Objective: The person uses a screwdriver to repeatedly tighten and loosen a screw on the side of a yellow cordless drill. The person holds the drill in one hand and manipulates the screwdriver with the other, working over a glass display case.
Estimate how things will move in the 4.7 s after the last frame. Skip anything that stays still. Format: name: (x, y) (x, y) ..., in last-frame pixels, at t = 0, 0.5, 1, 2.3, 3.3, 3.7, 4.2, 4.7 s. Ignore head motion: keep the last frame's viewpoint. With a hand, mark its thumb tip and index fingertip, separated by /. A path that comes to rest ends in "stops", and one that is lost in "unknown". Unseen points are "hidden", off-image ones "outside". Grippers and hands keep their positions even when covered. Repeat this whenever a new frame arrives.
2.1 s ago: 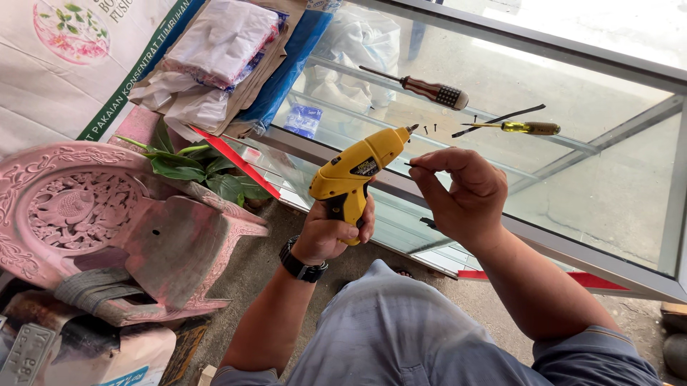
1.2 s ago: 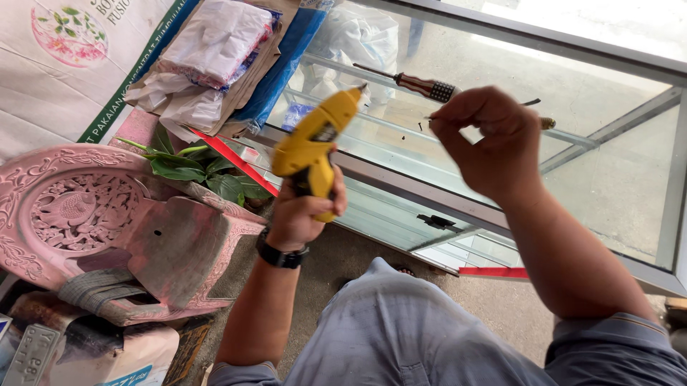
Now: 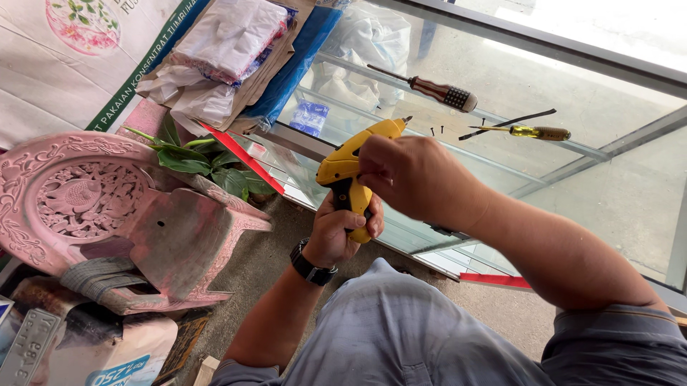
yellow cordless drill: (350, 168) (326, 182) (341, 183) (369, 199) (370, 192) (366, 187) (370, 190) (366, 187)
left hand: (360, 220)/(369, 201) (331, 224)/(346, 180) (350, 231)/(363, 183) (385, 234)/(390, 218) (391, 227)/(387, 206) (384, 224)/(384, 207) (387, 225)/(389, 205) (382, 222)/(383, 206)
right hand: (359, 179)/(371, 166) (455, 112)/(458, 103) (436, 132)/(438, 133) (364, 200)/(359, 194) (372, 199)/(373, 186) (370, 196)/(359, 179) (368, 190)/(367, 180) (369, 199)/(364, 178)

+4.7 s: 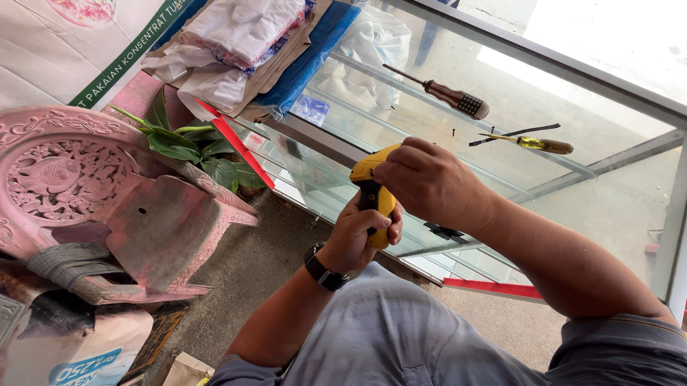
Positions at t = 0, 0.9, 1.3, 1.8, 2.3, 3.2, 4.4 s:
yellow cordless drill: (372, 182) (373, 191) (354, 166) (357, 166) (371, 170) (362, 143) (375, 147)
yellow-handled screwdriver: (530, 143) (530, 143) (530, 143) (530, 143) (530, 143) (530, 145) (450, 126)
left hand: (386, 219)/(389, 202) (383, 234)/(393, 215) (368, 218)/(374, 163) (372, 216)/(376, 183) (384, 221)/(389, 187) (369, 180)/(379, 142) (372, 160)/(391, 147)
right hand: (379, 194)/(376, 172) (388, 198)/(390, 185) (387, 203)/(388, 198) (365, 212)/(370, 200) (370, 200)/(384, 193) (540, 157)/(546, 150) (449, 145)/(453, 131)

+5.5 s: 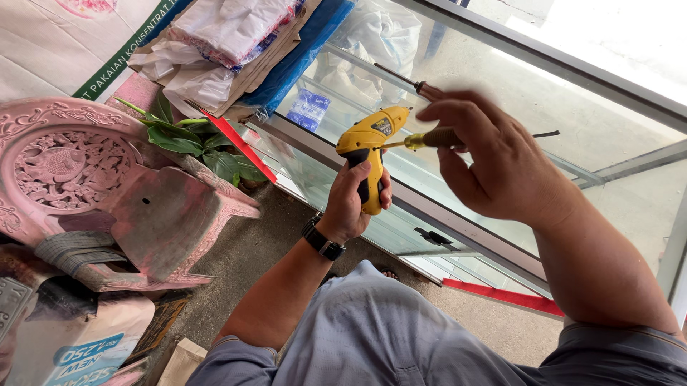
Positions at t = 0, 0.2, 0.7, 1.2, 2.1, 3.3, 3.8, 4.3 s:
yellow cordless drill: (367, 148) (368, 148) (367, 151) (363, 148) (314, 146) (327, 149) stops
yellow-handled screwdriver: (421, 140) (418, 136) (403, 153) (392, 155) (384, 159) (385, 177) stops
left hand: (366, 162)/(382, 149) (367, 162)/(382, 150) (368, 164)/(381, 152) (363, 162)/(377, 150) (334, 170)/(335, 168) (344, 178)/(332, 146) (349, 179)/(339, 148) (348, 180)/(339, 153)
right hand: (422, 144)/(437, 110) (417, 138)/(438, 107) (408, 145)/(420, 110) (414, 165)/(415, 140) (399, 166)/(411, 169) (393, 175)/(386, 171) (395, 173)/(379, 172) (392, 167)/(389, 180)

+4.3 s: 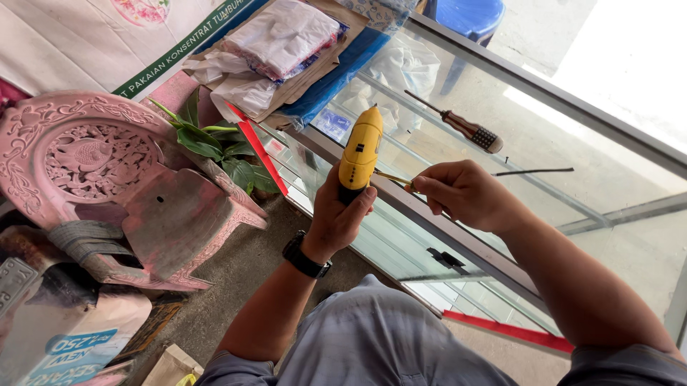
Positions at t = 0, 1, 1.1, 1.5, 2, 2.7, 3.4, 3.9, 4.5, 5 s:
yellow cordless drill: (359, 161) (357, 165) (352, 167) (342, 166) (345, 168) (350, 167) (350, 166) (347, 166) (336, 159) (337, 159)
yellow-handled screwdriver: (412, 188) (410, 191) (415, 192) (404, 203) (404, 204) (407, 196) (412, 196) (412, 197) (398, 196) (400, 199)
left hand: (371, 192)/(365, 166) (363, 193)/(362, 176) (355, 186)/(359, 177) (313, 175)/(352, 160) (321, 178)/(356, 162) (345, 179)/(357, 173) (340, 178)/(358, 169) (340, 178)/(355, 169) (342, 179)/(346, 160) (340, 180)/(346, 160)
right hand: (414, 184)/(409, 197) (407, 196)/(409, 203) (414, 205)/(419, 192) (396, 220)/(406, 201) (396, 220)/(406, 202) (411, 213)/(417, 188) (415, 211)/(423, 199) (409, 215)/(427, 186) (401, 206)/(398, 187) (399, 205)/(405, 188)

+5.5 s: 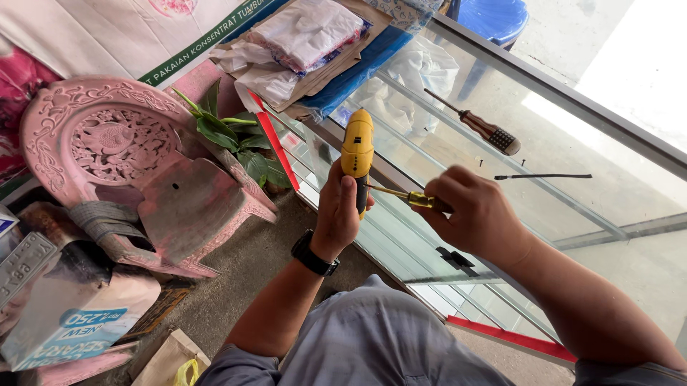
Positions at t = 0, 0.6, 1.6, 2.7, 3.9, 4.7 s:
yellow cordless drill: (356, 158) (359, 160) (363, 159) (346, 159) (352, 147) (375, 165)
yellow-handled screwdriver: (419, 199) (418, 200) (418, 207) (436, 170) (449, 167) (449, 167)
thin black strap: (543, 176) (543, 176) (543, 176) (543, 176) (511, 178) (439, 204)
left hand: (347, 177)/(361, 156) (353, 179)/(363, 159) (356, 177)/(367, 160) (351, 166)/(356, 153) (357, 159)/(357, 137) (398, 187)/(382, 158)
right hand: (416, 209)/(429, 200) (417, 211)/(428, 186) (416, 207)/(411, 196) (429, 178)/(436, 167) (505, 183)/(507, 179) (427, 209)/(434, 199)

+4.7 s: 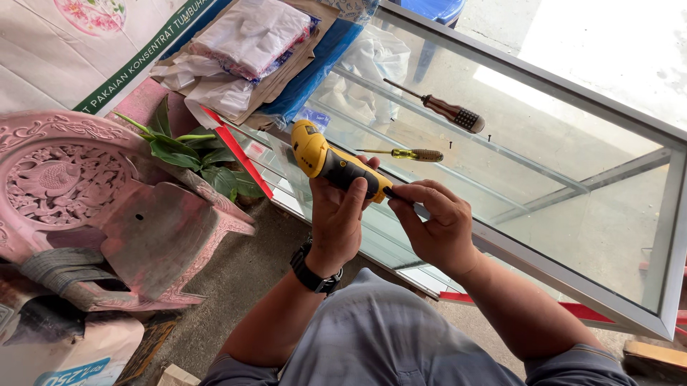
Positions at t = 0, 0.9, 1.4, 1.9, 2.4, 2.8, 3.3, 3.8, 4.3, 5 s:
yellow cordless drill: (333, 163) (353, 161) (347, 159) (337, 156) (340, 155) (338, 156) (343, 157) stops
thin black strap: (399, 197) (411, 192) (415, 193) (416, 206) (417, 207) (403, 188) (417, 193) (409, 194) (404, 193) (430, 199)
left hand: (360, 183)/(339, 155) (380, 186)/(372, 163) (380, 187)/(368, 158) (376, 181)/(353, 151) (381, 183)/(356, 152) (380, 184)/(355, 155) (389, 186)/(362, 157) stops
right hand: (392, 201)/(397, 189) (406, 192)/(409, 177) (404, 191)/(409, 179) (394, 201)/(403, 189) (397, 195)/(400, 189) (391, 197)/(394, 188) (397, 191)/(402, 194) (408, 189)/(416, 191) (402, 200)/(403, 191) (417, 199)/(421, 185)

